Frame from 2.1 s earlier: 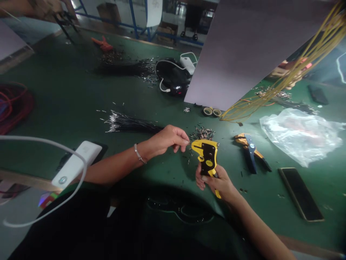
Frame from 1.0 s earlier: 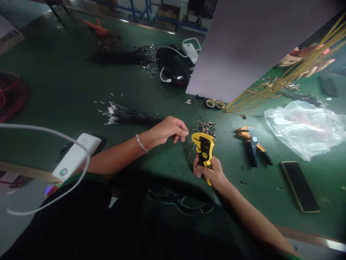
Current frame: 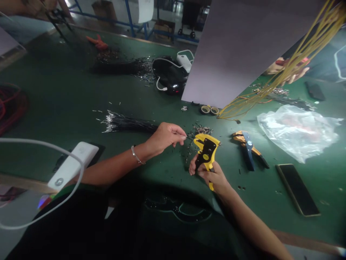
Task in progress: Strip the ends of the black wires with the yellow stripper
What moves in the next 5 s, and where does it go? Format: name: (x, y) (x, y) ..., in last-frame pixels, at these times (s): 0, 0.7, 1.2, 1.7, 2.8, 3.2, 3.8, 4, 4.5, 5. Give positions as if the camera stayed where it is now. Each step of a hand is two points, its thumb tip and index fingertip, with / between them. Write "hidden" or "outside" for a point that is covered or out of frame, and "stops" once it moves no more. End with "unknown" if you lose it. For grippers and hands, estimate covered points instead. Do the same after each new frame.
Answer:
yellow wire stripper: (208, 151) (205, 152) (207, 153) (206, 153) (208, 151) (214, 148) (209, 151) (208, 150) (206, 152) (206, 154)
right hand: (199, 173)/(199, 165) (199, 177)/(194, 163) (199, 176)/(195, 165) (199, 175)/(197, 169) (199, 172)/(200, 169) (206, 167)/(206, 165) (204, 173)/(196, 163) (207, 170)/(193, 160) (207, 169)/(190, 159) (205, 169)/(191, 162)

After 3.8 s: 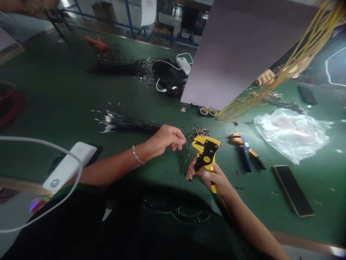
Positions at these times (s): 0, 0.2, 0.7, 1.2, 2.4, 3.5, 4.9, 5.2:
yellow wire stripper: (208, 152) (207, 151) (205, 153) (205, 155) (204, 158) (200, 161) (208, 153) (207, 154)
right hand: (203, 173)/(195, 164) (206, 171)/(192, 161) (206, 169)/(189, 160) (204, 170)/(190, 163) (198, 177)/(194, 172) (192, 178)/(194, 174) (198, 173)/(197, 166) (198, 174)/(195, 166)

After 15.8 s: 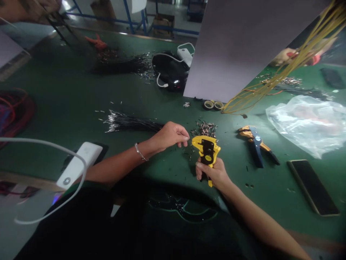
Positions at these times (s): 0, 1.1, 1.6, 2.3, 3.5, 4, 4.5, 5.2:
yellow wire stripper: (208, 152) (213, 146) (210, 146) (207, 142) (204, 144) (204, 143) stops
short black wire piece: (189, 139) (193, 138) (193, 137) (194, 143) stops
left hand: (189, 139)/(189, 141) (194, 139)/(193, 141) (194, 138)/(192, 142) (194, 145)/(194, 149) (195, 145)/(193, 150) (195, 144)/(193, 149) (195, 145)/(193, 150) (192, 146)/(196, 149)
right hand: (195, 163)/(198, 167) (199, 159)/(198, 155) (197, 161)/(195, 155) (193, 157)/(193, 152) (189, 154)/(190, 156) stops

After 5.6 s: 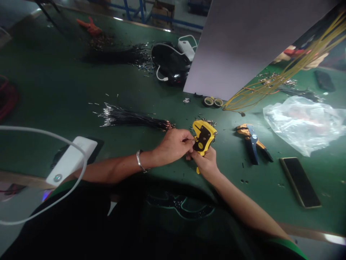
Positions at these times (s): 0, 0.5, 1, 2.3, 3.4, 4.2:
yellow wire stripper: (203, 138) (204, 138) (201, 136) (222, 145) (223, 143) (208, 154)
short black wire piece: (193, 140) (194, 140) (193, 138) (185, 102) hidden hidden
left hand: (194, 142)/(194, 147) (194, 141)/(194, 147) (193, 139)/(194, 144) (184, 108)/(184, 107) (184, 100)/(185, 100) (150, 126)/(159, 119)
right hand: (189, 151)/(192, 151) (189, 149)/(192, 151) (188, 145)/(192, 150) (204, 158)/(206, 154) (206, 158)/(206, 154) (196, 170)/(196, 159)

